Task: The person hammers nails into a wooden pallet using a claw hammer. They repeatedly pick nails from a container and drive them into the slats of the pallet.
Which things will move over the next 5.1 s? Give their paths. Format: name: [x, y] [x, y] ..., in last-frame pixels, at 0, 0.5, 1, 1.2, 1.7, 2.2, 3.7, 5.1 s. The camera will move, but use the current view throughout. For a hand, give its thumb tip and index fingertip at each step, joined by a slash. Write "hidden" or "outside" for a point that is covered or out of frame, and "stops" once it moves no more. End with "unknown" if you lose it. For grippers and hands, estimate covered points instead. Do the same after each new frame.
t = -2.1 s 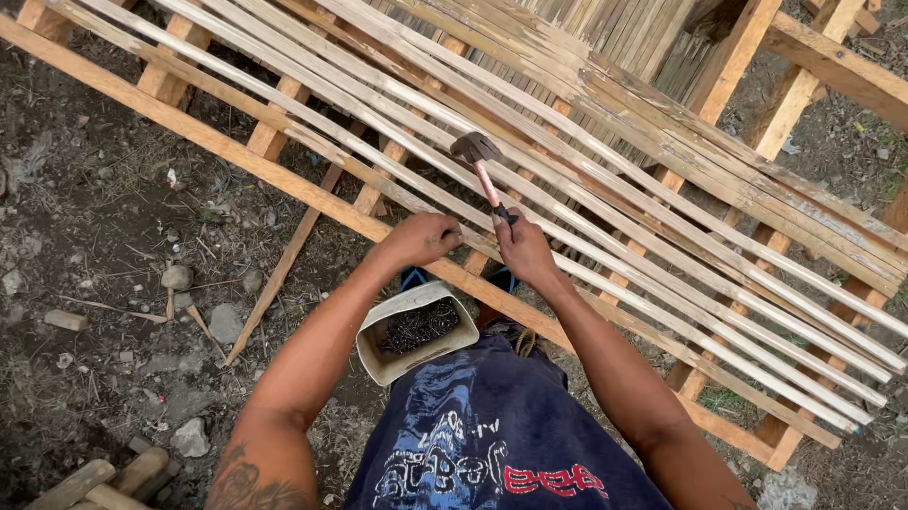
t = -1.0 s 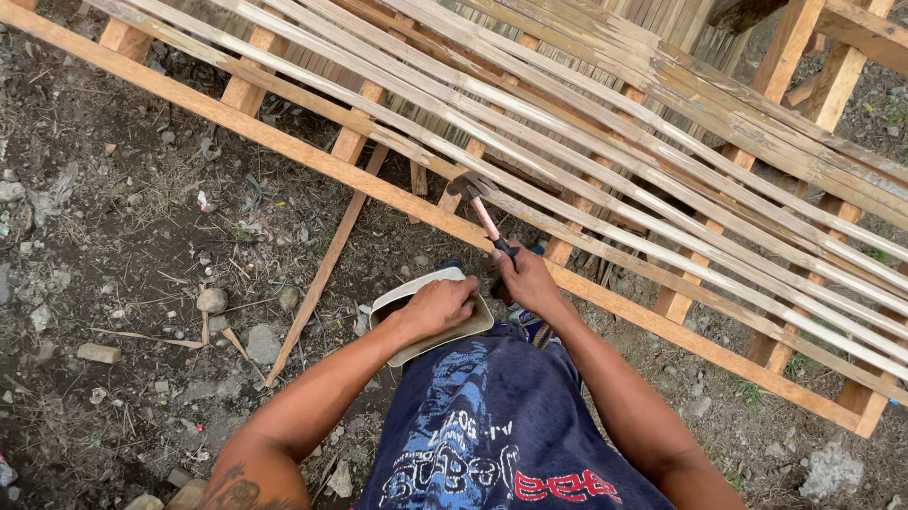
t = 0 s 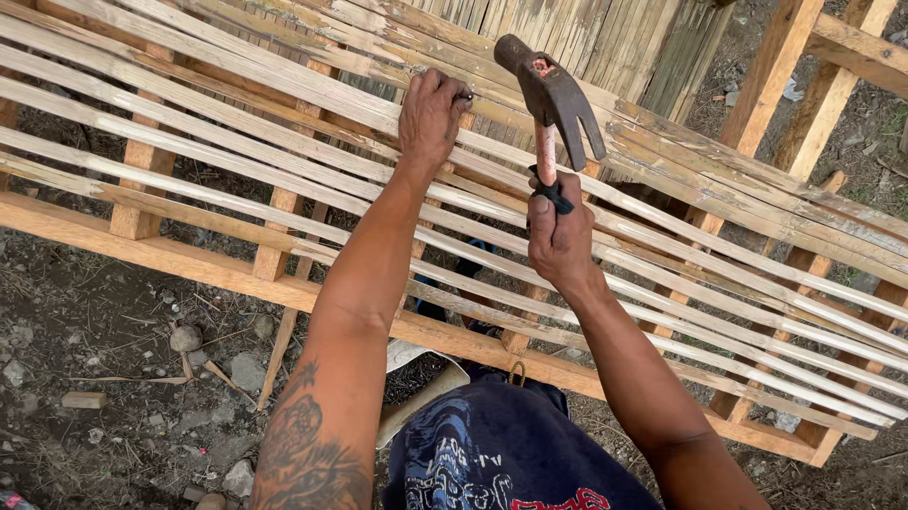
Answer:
claw hammer with pink and black handle: [546, 139] [541, 131] [578, 137] [518, 121] [532, 130] [530, 158] [453, 197] [430, 111]
long pale bamboo slat: [468, 140] [468, 140] [468, 140] [468, 140] [462, 144] [458, 152] [352, 130] [352, 130]
left hand: [465, 99]/[462, 89] [442, 109]/[445, 88] [449, 112]/[452, 96] [450, 112]/[451, 97] [444, 118]/[443, 100] [450, 139]/[443, 119] [454, 313]/[461, 301] [333, 36]/[306, 39]
right hand: [537, 186]/[535, 176] [547, 199]/[547, 203] [551, 199]/[548, 193] [529, 173]/[535, 172] [530, 177]/[536, 179] [535, 198]/[543, 201] [475, 240]/[483, 243] [433, 162]/[440, 173]

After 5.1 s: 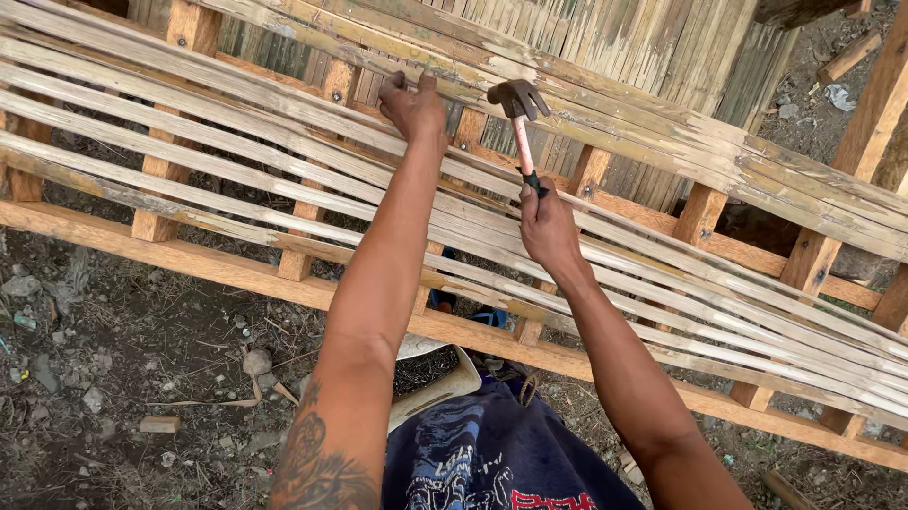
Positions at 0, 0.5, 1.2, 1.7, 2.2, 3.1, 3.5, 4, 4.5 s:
claw hammer with pink and black handle: [522, 137] [508, 161] [522, 155] [502, 143] [521, 116] [475, 209] [490, 273] [496, 269] [468, 216]
left hand: [425, 76]/[399, 79] [396, 41]/[403, 82] [398, 48]/[405, 80] [406, 53]/[407, 89] [402, 62]/[413, 76] [451, 343]/[456, 341] [439, 357]/[441, 351] [438, 369]/[445, 352] [436, 288]/[437, 290]
right hand: [526, 184]/[529, 193] [526, 199]/[536, 211] [536, 200]/[537, 196] [514, 175]/[517, 174] [519, 169]/[520, 180] [493, 251]/[501, 257] [510, 311]/[518, 314] [510, 306]/[518, 312] [464, 281]/[465, 269]

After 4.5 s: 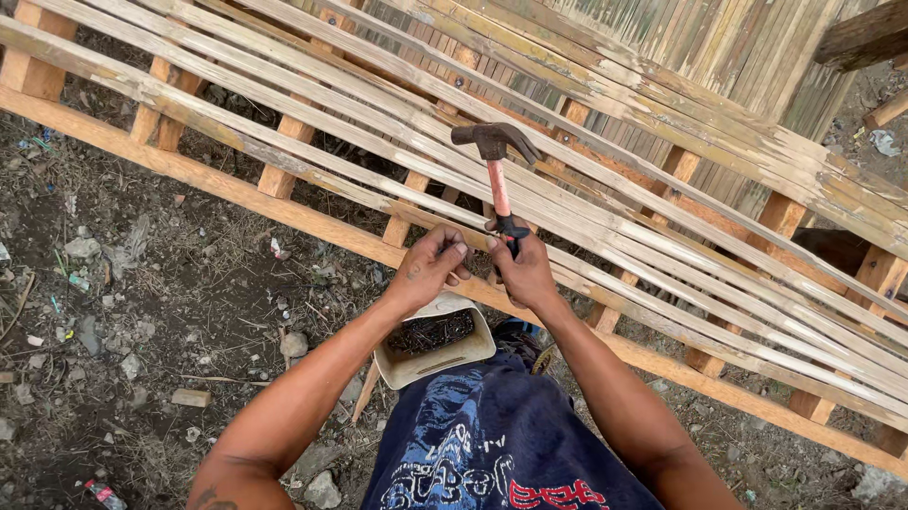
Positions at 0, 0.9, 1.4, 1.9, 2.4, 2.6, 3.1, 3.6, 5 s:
claw hammer with pink and black handle: [498, 181] [467, 81] [456, 72] [460, 53] [454, 57] [442, 53] [504, 57] [436, 63] [462, 42]
small dark nail: [467, 251] [419, 33] [417, 21] [420, 37] [421, 42] [420, 51] hidden hidden hidden
left hand: [462, 248]/[462, 252] [420, 41]/[421, 30] [419, 33]/[422, 22] [420, 47]/[419, 38] [420, 52]/[421, 41] [416, 49]/[420, 39] [394, 22]/outside [397, 29]/[411, 5] [392, 56]/[402, 45]
right hand: [489, 243]/[491, 234] [452, 139]/[462, 146] [441, 127]/[449, 138] [441, 114]/[450, 121] [435, 102]/[448, 106] [442, 115]/[454, 117] [446, 88]/[456, 86] [446, 111]/[457, 102] [445, 82]/[450, 90]

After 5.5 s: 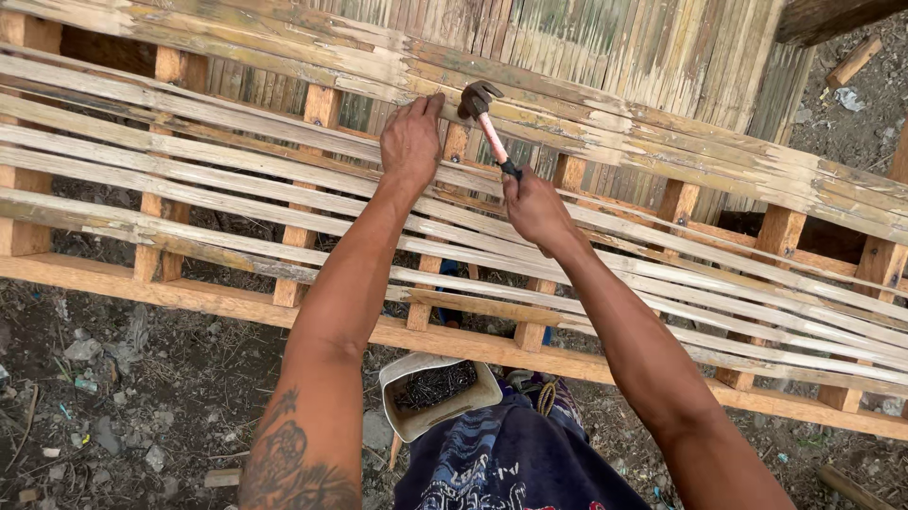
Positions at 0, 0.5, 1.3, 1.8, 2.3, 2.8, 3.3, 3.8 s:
claw hammer with pink and black handle: [491, 132] [505, 122] [498, 179] [497, 224] [466, 185] [461, 29] [404, 59] [389, 42]
small dark nail: hidden hidden hidden hidden hidden [349, 27] [348, 34] [356, 45]
left hand: [426, 135]/[437, 98] [427, 131]/[434, 86] [494, 340]/[500, 335] [506, 333]/[508, 324] [484, 348]/[488, 338] [351, 37]/[344, 24] [354, 52]/[346, 38] [358, 60]/[353, 42]
right hand: [507, 179]/[515, 189] [513, 165]/[520, 169] [522, 219]/[526, 230] [526, 258]/[534, 265] [490, 228]/[497, 237] [464, 99]/[460, 105] [433, 109]/[445, 122] [398, 95]/[404, 93]

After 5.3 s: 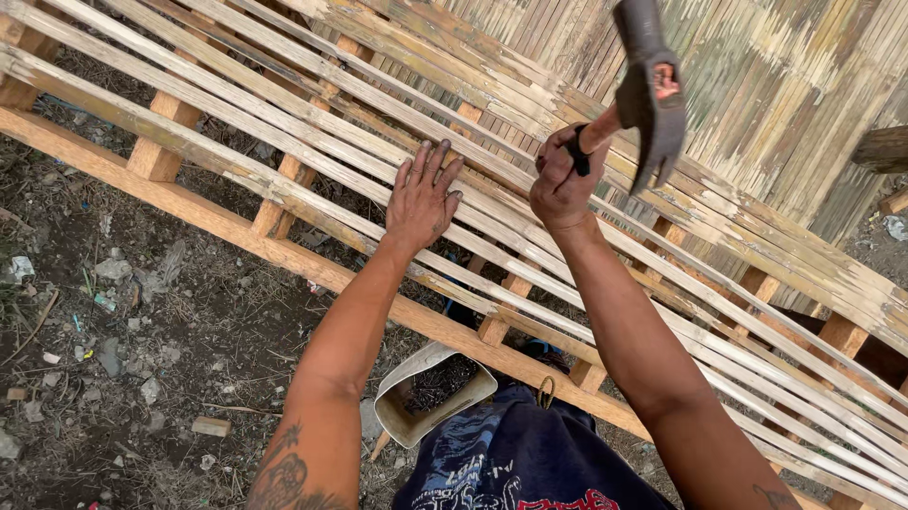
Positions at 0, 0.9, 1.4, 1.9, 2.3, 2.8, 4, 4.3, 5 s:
claw hammer with pink and black handle: [617, 118] [481, 214] [499, 217] [496, 224] [497, 204] [542, 130] [615, 70] [516, 57] [503, 107]
left hand: [456, 191]/[458, 153] [461, 356]/[464, 349] [467, 346]/[465, 339] [468, 345]/[466, 333] [514, 339]/[511, 332] [475, 75]/[473, 63] [465, 103]/[452, 72] [461, 104]/[449, 71] [459, 111]/[449, 76]
right hand: [555, 133]/[560, 126] [504, 255]/[515, 260] [516, 257]/[531, 266] [518, 261]/[533, 269] [513, 246]/[526, 254] [543, 173]/[550, 190] [575, 141]/[569, 141] [528, 112]/[532, 126] [511, 151]/[523, 156]

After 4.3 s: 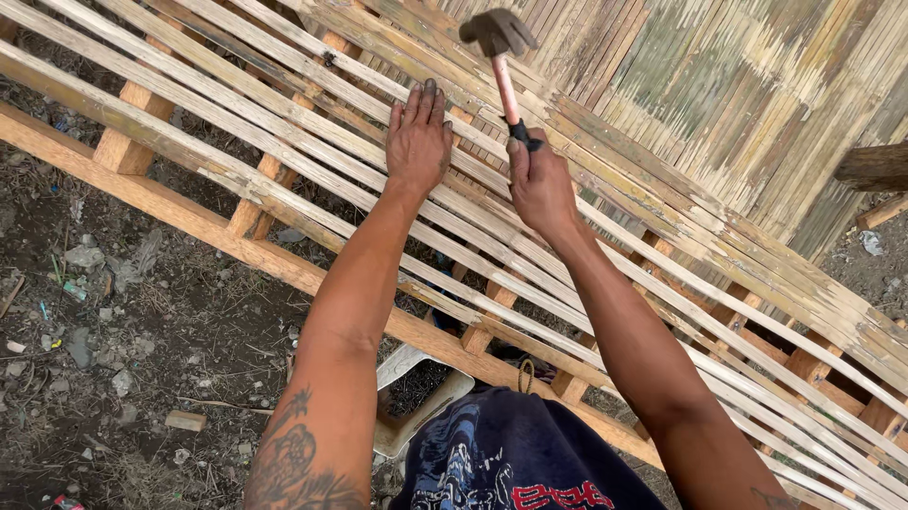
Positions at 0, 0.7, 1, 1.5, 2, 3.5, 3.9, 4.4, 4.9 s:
claw hammer with pink and black handle: [505, 82] [490, 127] [554, 190] [584, 358] outside outside outside outside [878, 508]
long pale bamboo slat: [504, 153] [504, 153] [504, 153] [504, 153] [504, 153] [504, 153] [504, 153] [504, 153] [608, 439]
long tan bamboo slat: hidden hidden hidden hidden hidden outside [704, 506] [735, 432] [717, 425]
left hand: [447, 121]/[435, 85] [445, 127]/[434, 89] [450, 135]/[440, 93] [550, 362]/[561, 348] outside/[617, 500] outside outside [794, 475]/[821, 472] [741, 489]/[729, 473]
right hand: [516, 141]/[520, 154] [499, 174]/[511, 179] [539, 236]/[554, 226] [559, 394]/[564, 396] outside outside outside outside outside

